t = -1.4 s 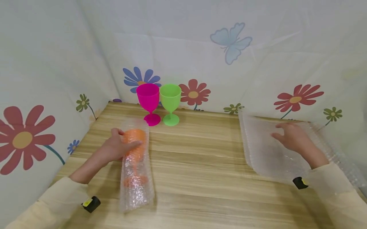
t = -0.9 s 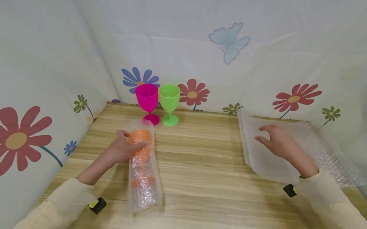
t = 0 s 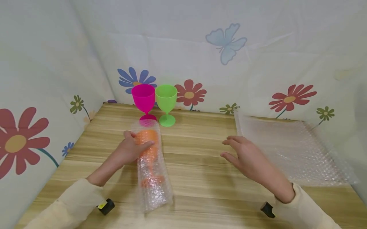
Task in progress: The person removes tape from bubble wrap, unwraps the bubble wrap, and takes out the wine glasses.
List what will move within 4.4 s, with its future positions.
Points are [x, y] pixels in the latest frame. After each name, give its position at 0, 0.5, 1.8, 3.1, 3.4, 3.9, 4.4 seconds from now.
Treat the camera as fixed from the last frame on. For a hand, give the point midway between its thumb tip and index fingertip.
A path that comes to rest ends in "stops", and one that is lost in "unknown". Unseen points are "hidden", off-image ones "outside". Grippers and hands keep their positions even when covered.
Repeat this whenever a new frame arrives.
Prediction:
orange plastic wine glass: [149, 153] [153, 152] [159, 151] [161, 151] [161, 151] [163, 151] [166, 150]
clear bubble wrap sheet: [151, 166] [157, 165] [161, 163] [163, 164] [163, 164] stops
left hand: [141, 139] [146, 138] [152, 137] [155, 141] [158, 147] [160, 148] [162, 151]
right hand: [217, 148] [199, 162] [169, 184] [173, 179] [172, 179] [171, 177] [172, 176]

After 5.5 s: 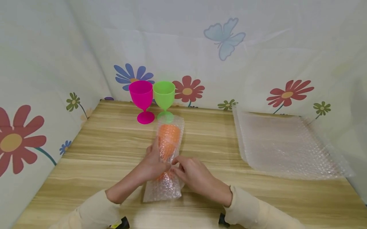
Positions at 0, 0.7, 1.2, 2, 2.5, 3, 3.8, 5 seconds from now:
right hand: [169, 166] [167, 165] [168, 164] [167, 163] [167, 163] [169, 161] [163, 162] [171, 162]

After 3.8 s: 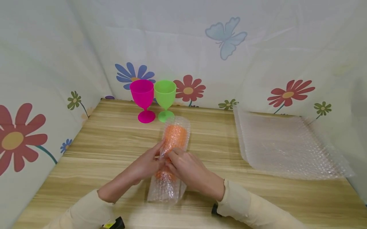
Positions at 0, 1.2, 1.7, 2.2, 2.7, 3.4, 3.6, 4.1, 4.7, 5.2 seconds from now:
right hand: [163, 160] [172, 161] [180, 160] [182, 157] [189, 152] [184, 159] [185, 158] [187, 158] [186, 160] [183, 156]

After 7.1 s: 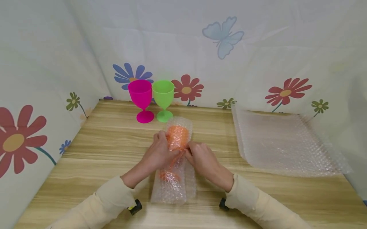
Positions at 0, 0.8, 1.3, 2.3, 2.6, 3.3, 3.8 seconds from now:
left hand: [171, 144] [173, 144] [173, 145] [175, 139] stops
right hand: [183, 151] [181, 148] [180, 145] [182, 143] stops

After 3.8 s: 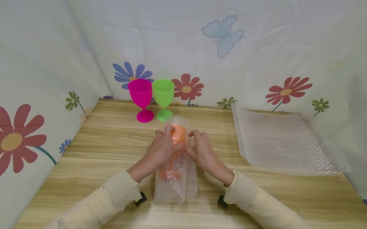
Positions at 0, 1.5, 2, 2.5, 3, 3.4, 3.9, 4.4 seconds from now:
orange plastic wine glass: [176, 146] [169, 146] [165, 145] [164, 144] [162, 144] [161, 144] [158, 144] [156, 145]
left hand: [175, 137] [174, 139] [171, 139] [168, 138] [166, 140] [166, 140] [164, 142] [163, 141]
right hand: [184, 142] [189, 148] stops

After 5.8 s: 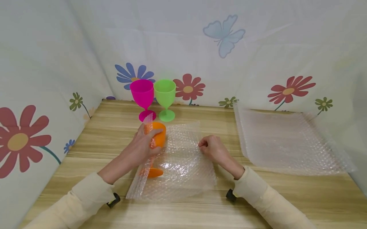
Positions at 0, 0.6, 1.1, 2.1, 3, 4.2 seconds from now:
orange plastic wine glass: [154, 144] [153, 145] [149, 145] [147, 145] [144, 145] [138, 145]
left hand: [159, 139] [155, 139] [150, 139] [145, 138] [139, 138] [134, 139]

